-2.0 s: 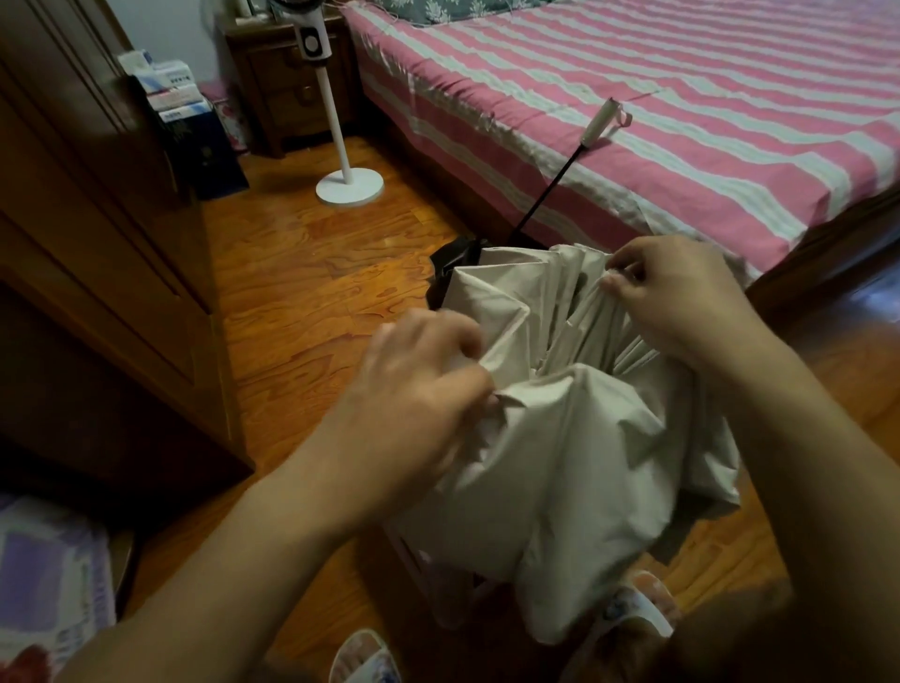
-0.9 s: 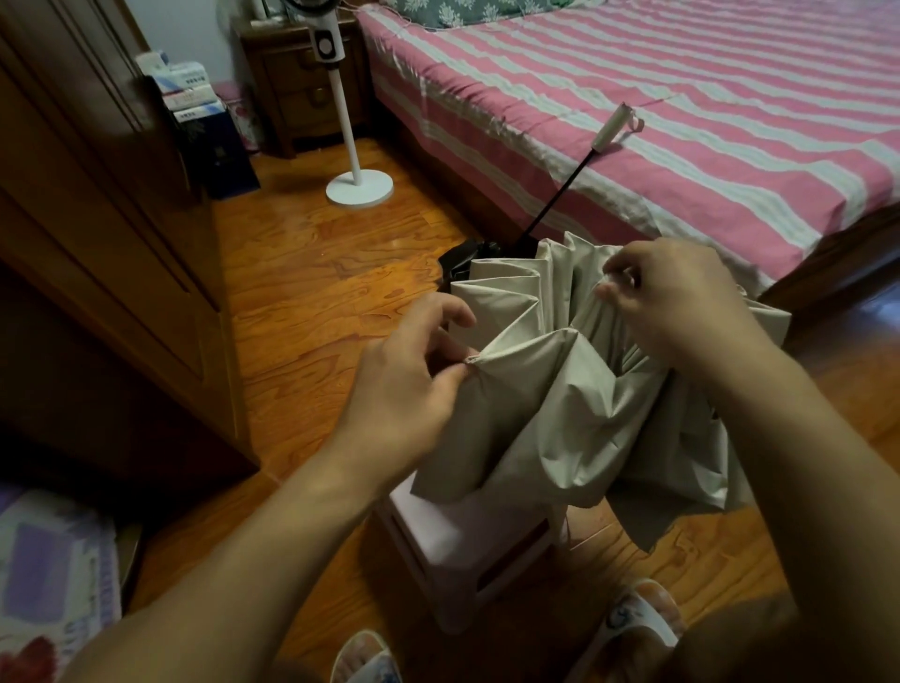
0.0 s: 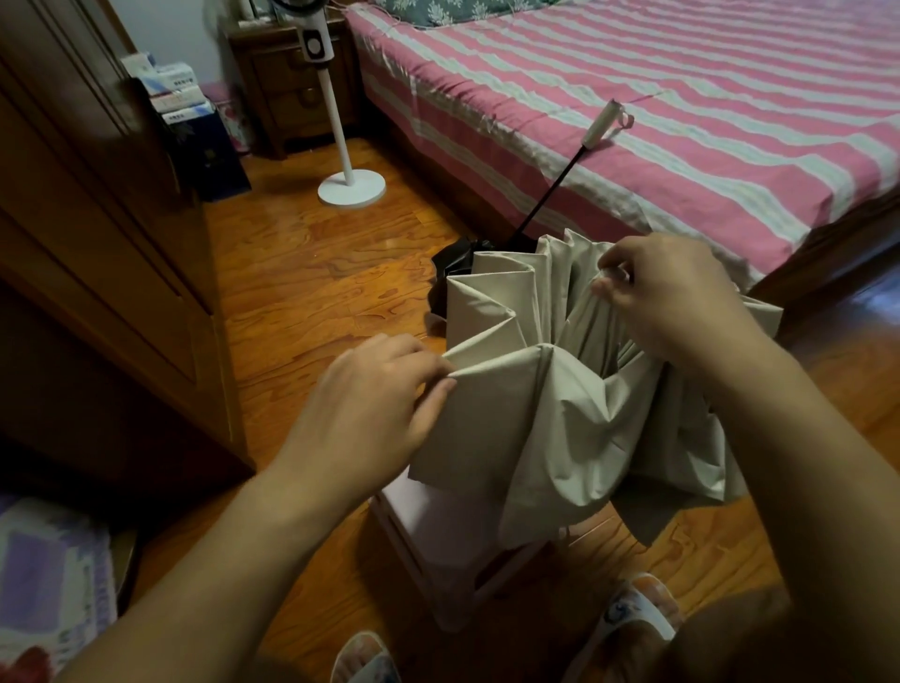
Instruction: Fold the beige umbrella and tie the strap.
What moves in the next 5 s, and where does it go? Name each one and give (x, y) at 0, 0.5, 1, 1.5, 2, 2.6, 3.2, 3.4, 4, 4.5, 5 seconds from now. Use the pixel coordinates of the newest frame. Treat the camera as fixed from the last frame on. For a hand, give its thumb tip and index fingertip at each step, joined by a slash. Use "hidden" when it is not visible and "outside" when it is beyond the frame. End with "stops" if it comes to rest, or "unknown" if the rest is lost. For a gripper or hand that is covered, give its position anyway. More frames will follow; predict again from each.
beige folding umbrella: (591, 377) (588, 366) (593, 367) (597, 365) (601, 365) (592, 378) (575, 383) (579, 384) (586, 395) (575, 398) (570, 401)
left hand: (451, 379)/(451, 369) (487, 381)/(493, 353) (487, 385)/(493, 373) (488, 408)/(480, 389) (503, 364)/(473, 308) (444, 342)/(452, 326) (509, 401)/(515, 376) (517, 395)/(521, 385) (492, 412)/(493, 410) (480, 429)/(494, 430) (426, 358)/(430, 356)
right hand: (594, 272)/(597, 263) (584, 273)/(589, 265) (590, 273)/(596, 261) (596, 273)/(602, 259) (595, 271)/(598, 263) (582, 277)/(591, 272) (557, 283)/(562, 275) (563, 281)/(569, 273) (582, 275)/(593, 282) (576, 277)/(593, 282) (569, 286)/(589, 292)

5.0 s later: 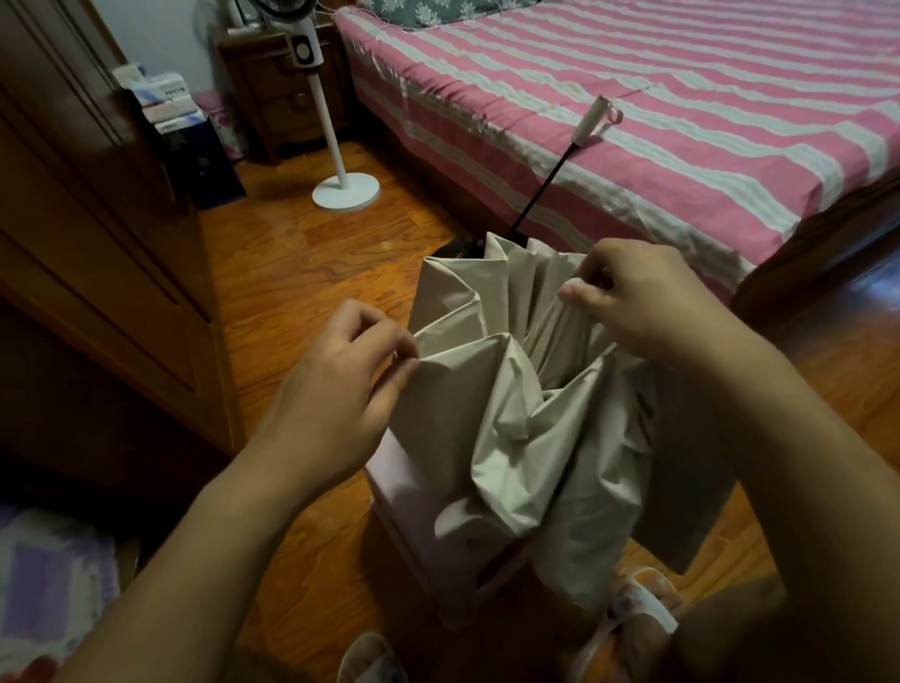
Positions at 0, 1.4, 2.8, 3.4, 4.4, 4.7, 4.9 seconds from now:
beige folding umbrella: (560, 397) (564, 382) (574, 386) (566, 384) (614, 371) (615, 365) (631, 342)
left hand: (415, 359)/(419, 357) (421, 369)/(422, 369) (447, 408)/(460, 393) (424, 389)/(442, 375) (483, 423)/(477, 353) (487, 423)/(497, 400) (497, 409)/(478, 325)
right hand: (556, 284)/(577, 288) (562, 277)/(576, 268) (571, 279)/(579, 271) (578, 276)/(568, 268) (638, 270)/(630, 264) (642, 270)/(630, 264) (664, 237)/(650, 230)

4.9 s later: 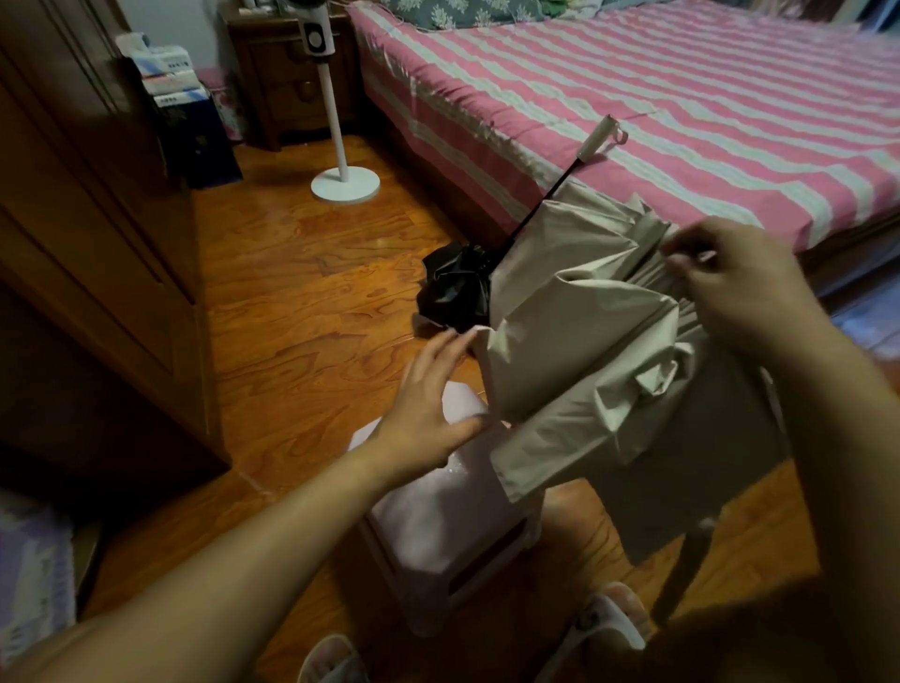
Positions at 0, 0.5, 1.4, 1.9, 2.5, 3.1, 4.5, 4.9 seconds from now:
beige folding umbrella: (626, 359) (601, 374) (579, 397) (574, 386) (566, 383) (570, 381) (568, 383) (587, 378)
left hand: (487, 416)/(475, 330) (437, 357)/(448, 362) (458, 384)/(502, 332) (481, 379)/(479, 369) (463, 347)/(464, 347) (469, 350)/(473, 339) (461, 379)/(462, 368) (478, 371)/(484, 286)
right hand: (666, 259)/(653, 250) (667, 284)/(657, 277) (588, 288)/(583, 285) (583, 277)/(589, 282) (581, 279)/(588, 281) (591, 282)/(598, 284) (598, 281)/(607, 283) (616, 272)/(621, 270)

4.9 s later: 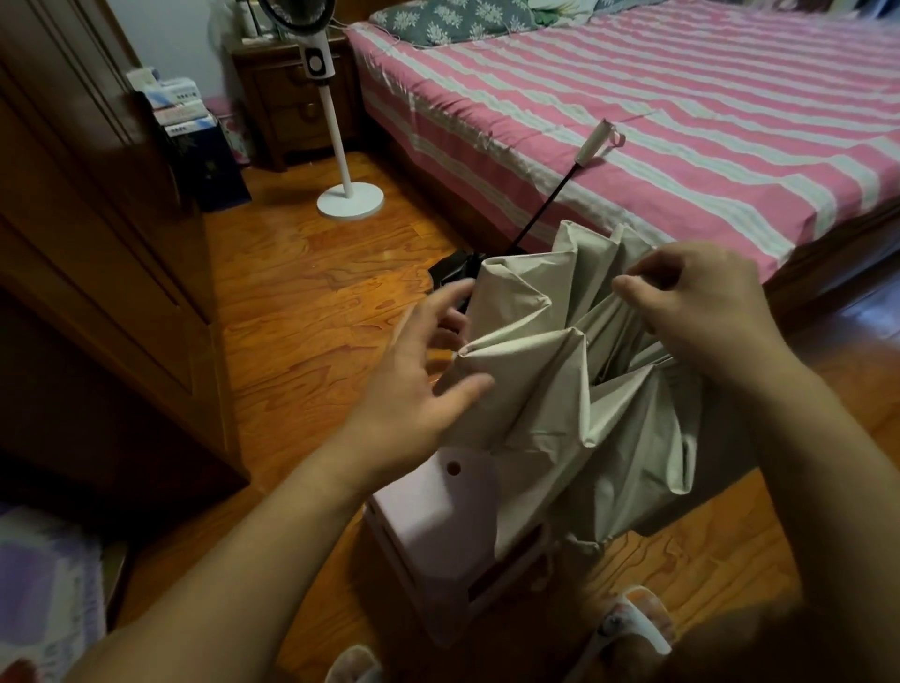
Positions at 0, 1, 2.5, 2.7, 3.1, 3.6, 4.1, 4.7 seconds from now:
beige folding umbrella: (591, 380) (585, 376) (565, 373) (562, 375) (572, 382) (526, 421) (533, 412) (550, 422)
left hand: (483, 377)/(485, 295) (451, 351)/(467, 346) (537, 433)/(536, 358) (501, 393)/(491, 384) (471, 393)/(465, 390) (391, 345)/(396, 314) (420, 374)/(443, 339) (454, 390)/(469, 384)
right hand: (615, 275)/(620, 272) (621, 272)/(628, 273) (590, 256)/(602, 269) (585, 264)/(599, 278) (608, 260)/(621, 272) (543, 300)/(555, 308) (541, 297)/(552, 309) (557, 301)/(571, 314)

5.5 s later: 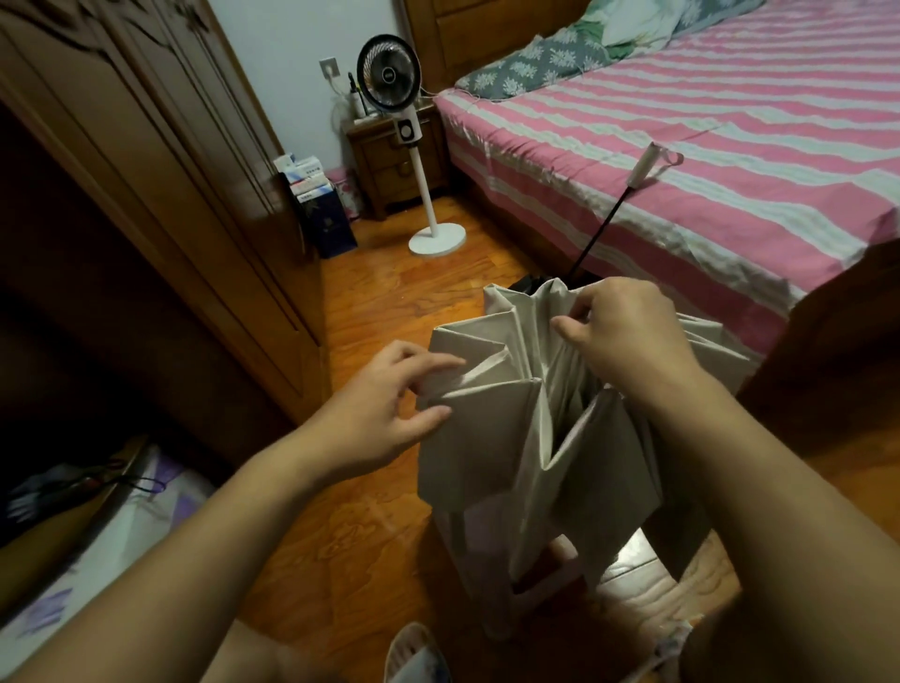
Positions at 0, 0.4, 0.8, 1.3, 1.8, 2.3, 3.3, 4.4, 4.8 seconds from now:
beige folding umbrella: (562, 415) (582, 411) (587, 410) (577, 408) (572, 416) (575, 414) (542, 377) (511, 459) (504, 457)
left hand: (452, 406)/(467, 365) (509, 407)/(503, 403) (483, 399)/(491, 368) (450, 409)/(453, 403) (471, 419)/(464, 417) (511, 417)/(497, 388) (437, 350)/(444, 341) (416, 474)/(419, 457) (469, 511)/(463, 516)
right hand: (553, 315)/(572, 326) (556, 320)/(574, 332) (567, 311)/(585, 324) (576, 306)/(597, 321) (567, 308)/(589, 328) (563, 309)/(586, 329) (569, 264)/(575, 286) (590, 404)/(591, 407) (515, 567)/(521, 547)

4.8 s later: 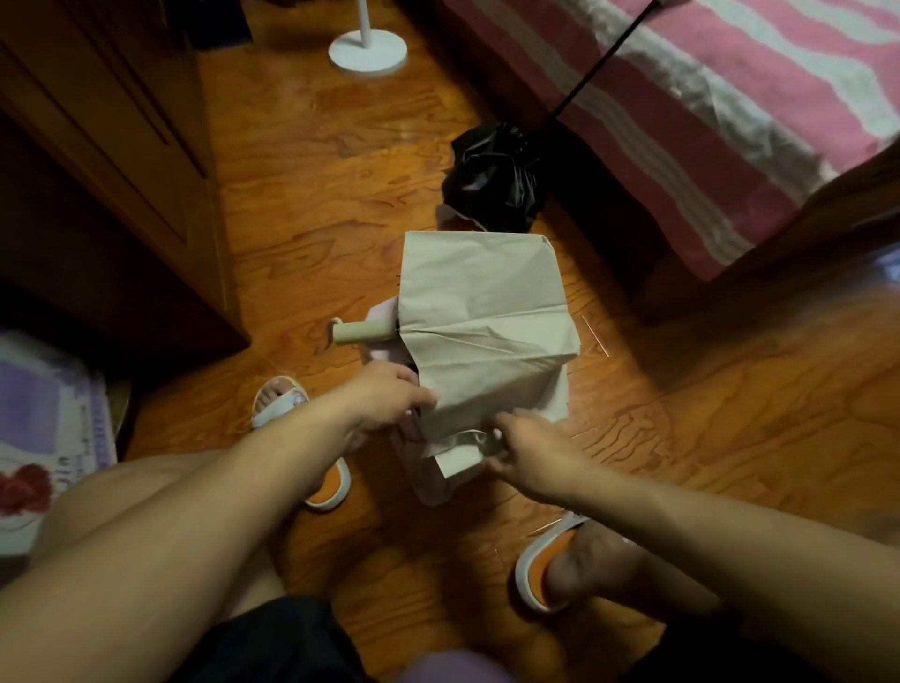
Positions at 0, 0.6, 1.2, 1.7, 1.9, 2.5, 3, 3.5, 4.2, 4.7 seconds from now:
beige folding umbrella: (481, 338) (484, 333) (485, 332) (477, 327) (478, 332) (475, 338) (465, 313) (473, 316) stops
left hand: (438, 399)/(430, 405) (426, 308)/(435, 338) (422, 289)/(424, 305) (418, 274)/(416, 292) (392, 287)/(384, 299) (368, 371)/(371, 344) (379, 328)/(385, 309) (453, 340)/(457, 314) (446, 323)/(445, 306) (444, 324)/(443, 308)
right hand: (483, 456)/(486, 434) (522, 303)/(521, 301) (490, 181)/(486, 178) (478, 287)/(474, 276) (473, 311)/(469, 266) (480, 316)/(468, 274) (492, 305)/(495, 268) (539, 274)/(539, 253) (547, 325)/(544, 320) (539, 326)/(535, 316)

